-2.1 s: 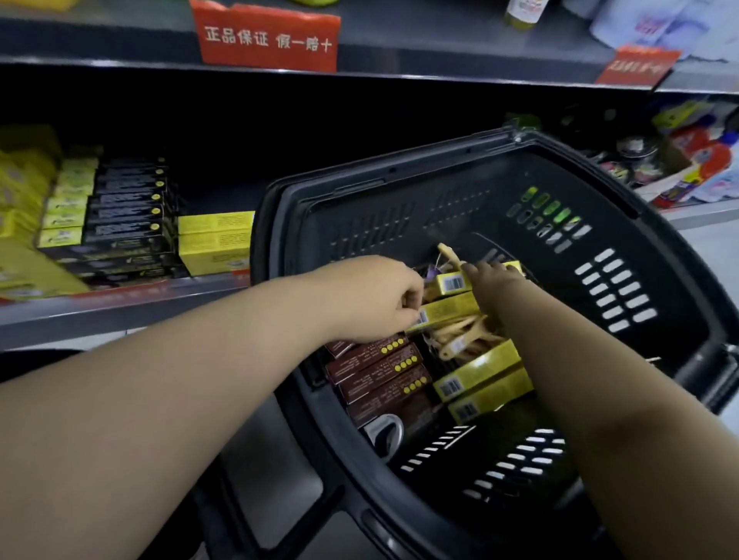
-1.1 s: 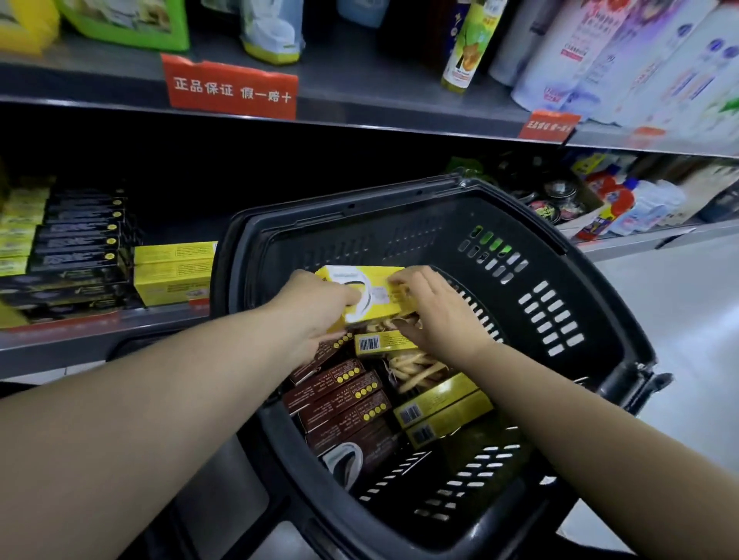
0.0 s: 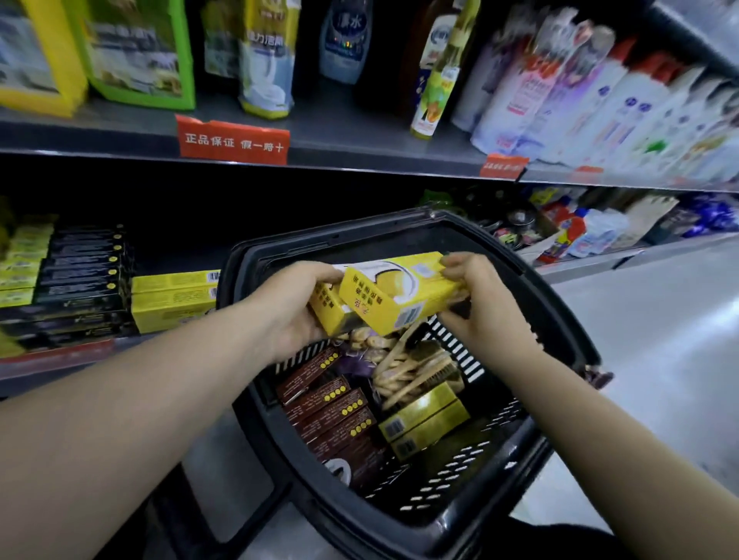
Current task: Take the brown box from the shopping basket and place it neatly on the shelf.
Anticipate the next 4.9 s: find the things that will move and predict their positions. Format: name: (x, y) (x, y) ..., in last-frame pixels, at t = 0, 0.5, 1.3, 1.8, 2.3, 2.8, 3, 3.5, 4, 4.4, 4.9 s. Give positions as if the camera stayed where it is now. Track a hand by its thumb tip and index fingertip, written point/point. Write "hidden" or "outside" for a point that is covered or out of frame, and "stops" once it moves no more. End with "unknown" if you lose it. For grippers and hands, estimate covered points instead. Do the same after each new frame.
yellow shoe polish box: (331, 309) (319, 379) (211, 280) (280, 309) (106, 263) (79, 258) (102, 262) (186, 226) (175, 254) (183, 250) (183, 250)
yellow shoe polish box: (398, 290) (368, 326) (294, 268) (324, 246) (201, 231) (174, 268) (176, 264) (183, 265) stops
left hand: (344, 279)/(357, 281) (370, 307)/(372, 326) (190, 253)/(193, 283) (252, 289)/(278, 302) (98, 242)/(112, 250) (71, 242)/(75, 251) (88, 251)/(88, 260) (124, 259)/(123, 242) (140, 282)/(122, 242) (96, 311)/(97, 246) (65, 308)/(89, 255)
right hand: (441, 317)/(443, 278) (412, 320)/(405, 280) (295, 257)/(291, 270) (317, 225)/(333, 236) (212, 235)/(232, 212) (196, 271)/(188, 256) (184, 255)/(177, 244) (190, 216)/(202, 201) (188, 257)/(180, 241) (200, 265)/(190, 263) (243, 269)/(232, 272)

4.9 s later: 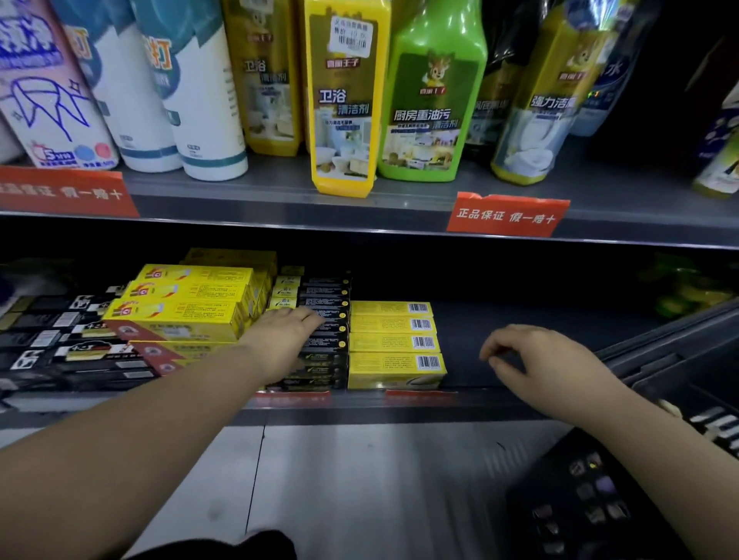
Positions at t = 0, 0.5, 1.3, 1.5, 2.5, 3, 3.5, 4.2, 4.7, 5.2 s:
yellow shoe polish box: outside outside outside outside outside (737, 495) outside (604, 457) (357, 334) (320, 328)
yellow shoe polish box: outside outside outside outside outside outside outside (651, 392) (451, 314) (397, 288)
left hand: (304, 360)/(327, 311) (620, 421)/(627, 378) outside/(714, 554) outside outside/(689, 467) (709, 461)/(701, 464) outside (574, 333)/(607, 370) (355, 305)/(355, 321) (317, 303)/(310, 317)
right hand: (488, 356)/(478, 359) (650, 392)/(642, 377) outside (732, 518)/(736, 503) outside outside outside (696, 400)/(655, 414) (450, 296)/(469, 320) (415, 285)/(413, 265)

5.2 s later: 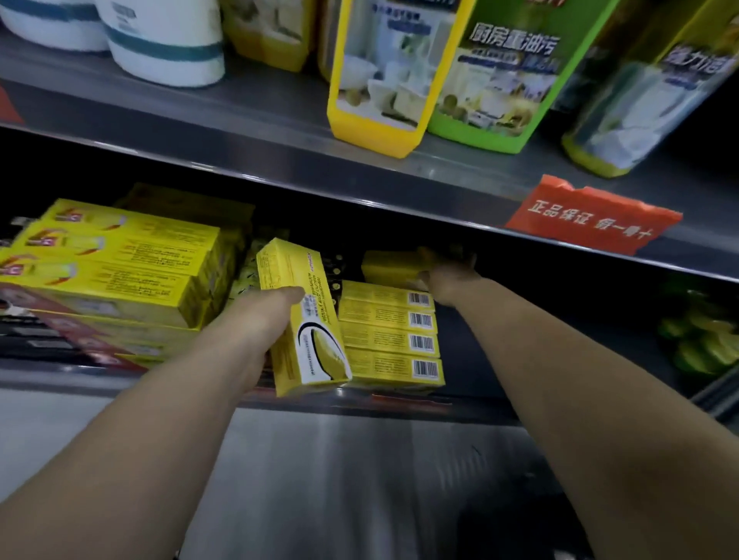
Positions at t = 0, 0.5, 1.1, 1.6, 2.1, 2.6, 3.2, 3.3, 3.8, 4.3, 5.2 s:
yellow shoe polish box: (303, 318) (325, 310) (413, 264) (370, 260) (385, 260) stops
yellow shoe polish box: (396, 269) (373, 276) (382, 277) stops
left hand: (303, 284)/(290, 297) (319, 285)/(318, 298) (355, 303)/(343, 285) (360, 306)/(348, 284) (419, 311)/(408, 289) outside outside outside outside outside outside
right hand: (420, 272)/(420, 246) (406, 281)/(402, 275) (420, 258)/(432, 233) (393, 270)/(380, 248) (425, 291)/(405, 282) (719, 498)/(708, 479) outside/(558, 525) (553, 559)/(521, 503) (609, 558)/(595, 505) outside outside

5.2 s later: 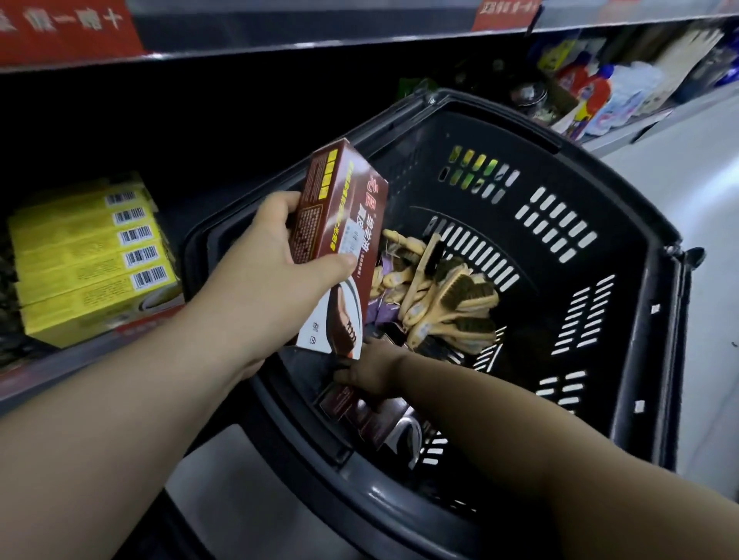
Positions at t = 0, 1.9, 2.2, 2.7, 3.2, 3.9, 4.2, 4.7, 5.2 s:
brown shoe polish box: (339, 248) outside outside outside (20, 249) (72, 228) (164, 184) (206, 233) (225, 230)
brown shoe polish box: (343, 398) (177, 255) (247, 254) (216, 258) (231, 258) stops
left hand: (356, 250)/(322, 194) outside/(2, 260) (23, 225)/(25, 226) (45, 235)/(26, 213) (62, 243)/(30, 223) (70, 226)/(85, 219) (111, 252)/(109, 230) (150, 283)/(140, 256) (177, 230)/(183, 204)
right hand: (354, 382)/(334, 369) (179, 244)/(205, 244) (242, 248)/(260, 214) (240, 240)/(210, 224) (145, 234)/(117, 162) (108, 221)/(117, 240) (180, 192)/(176, 153) (218, 263)/(210, 213) (204, 227)/(183, 194)

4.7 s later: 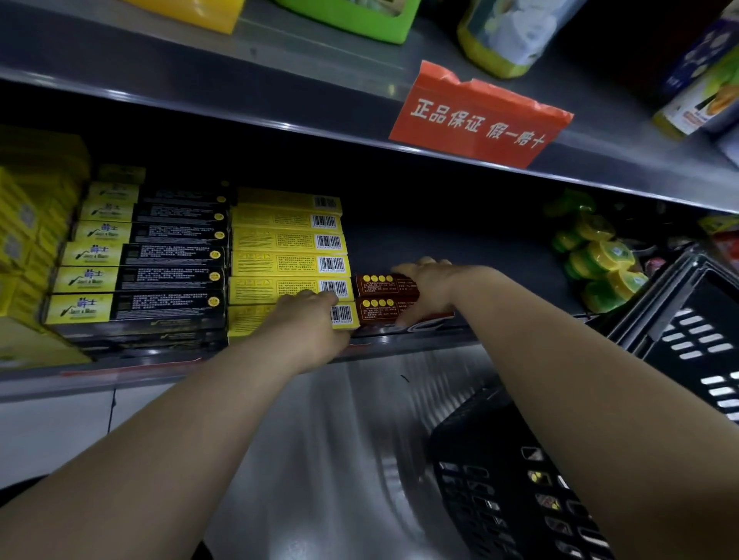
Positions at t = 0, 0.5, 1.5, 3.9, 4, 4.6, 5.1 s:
brown shoe polish box: hidden hidden hidden hidden (703, 510) outside (700, 504)
brown shoe polish box: hidden hidden hidden hidden (612, 535) outside outside
black plastic shopping basket: (624, 421) (624, 421) outside outside stops
left hand: (350, 328)/(336, 291) (439, 310)/(442, 283) (658, 419)/(649, 376) unknown
right hand: (395, 320)/(391, 264) (433, 301)/(416, 258) (659, 409)/(679, 409) unknown

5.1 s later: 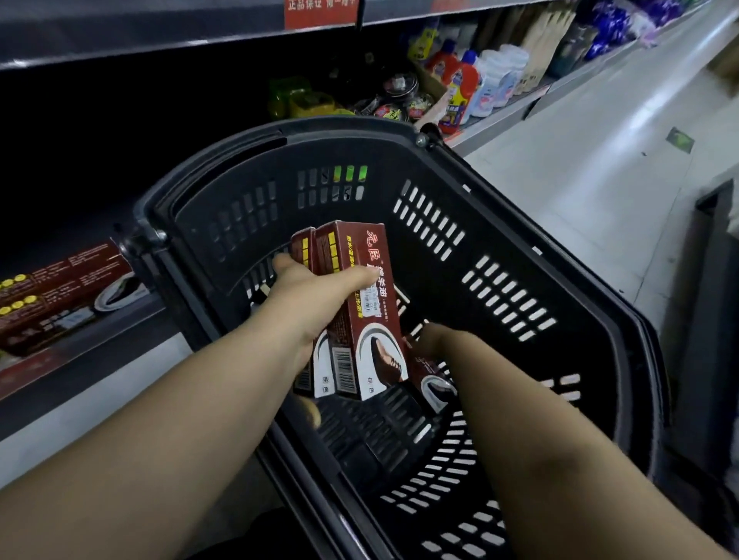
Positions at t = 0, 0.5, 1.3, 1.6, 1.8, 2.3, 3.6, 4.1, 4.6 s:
brown shoe polish box: (312, 318) (315, 310) (317, 312) (321, 305) (273, 273) outside outside outside outside
brown shoe polish box: (363, 309) (361, 314) (362, 317) (370, 290) (334, 242) (2, 321) outside outside (4, 235)
brown shoe polish box: (430, 381) (411, 353) (420, 368) (444, 341) (412, 223) (13, 225) (27, 260) stops
left hand: (376, 267)/(320, 261) (383, 283)/(326, 254) (383, 283)/(327, 255) (381, 238)/(325, 240) (334, 168)/(287, 191) outside/(3, 257) outside outside outside
right hand: (401, 353)/(412, 349) (405, 356)/(418, 357) (415, 396)/(429, 380) (415, 319)/(412, 329) (433, 252)/(393, 247) (21, 282)/(60, 264) (32, 245)/(32, 219) outside (23, 234)/outside

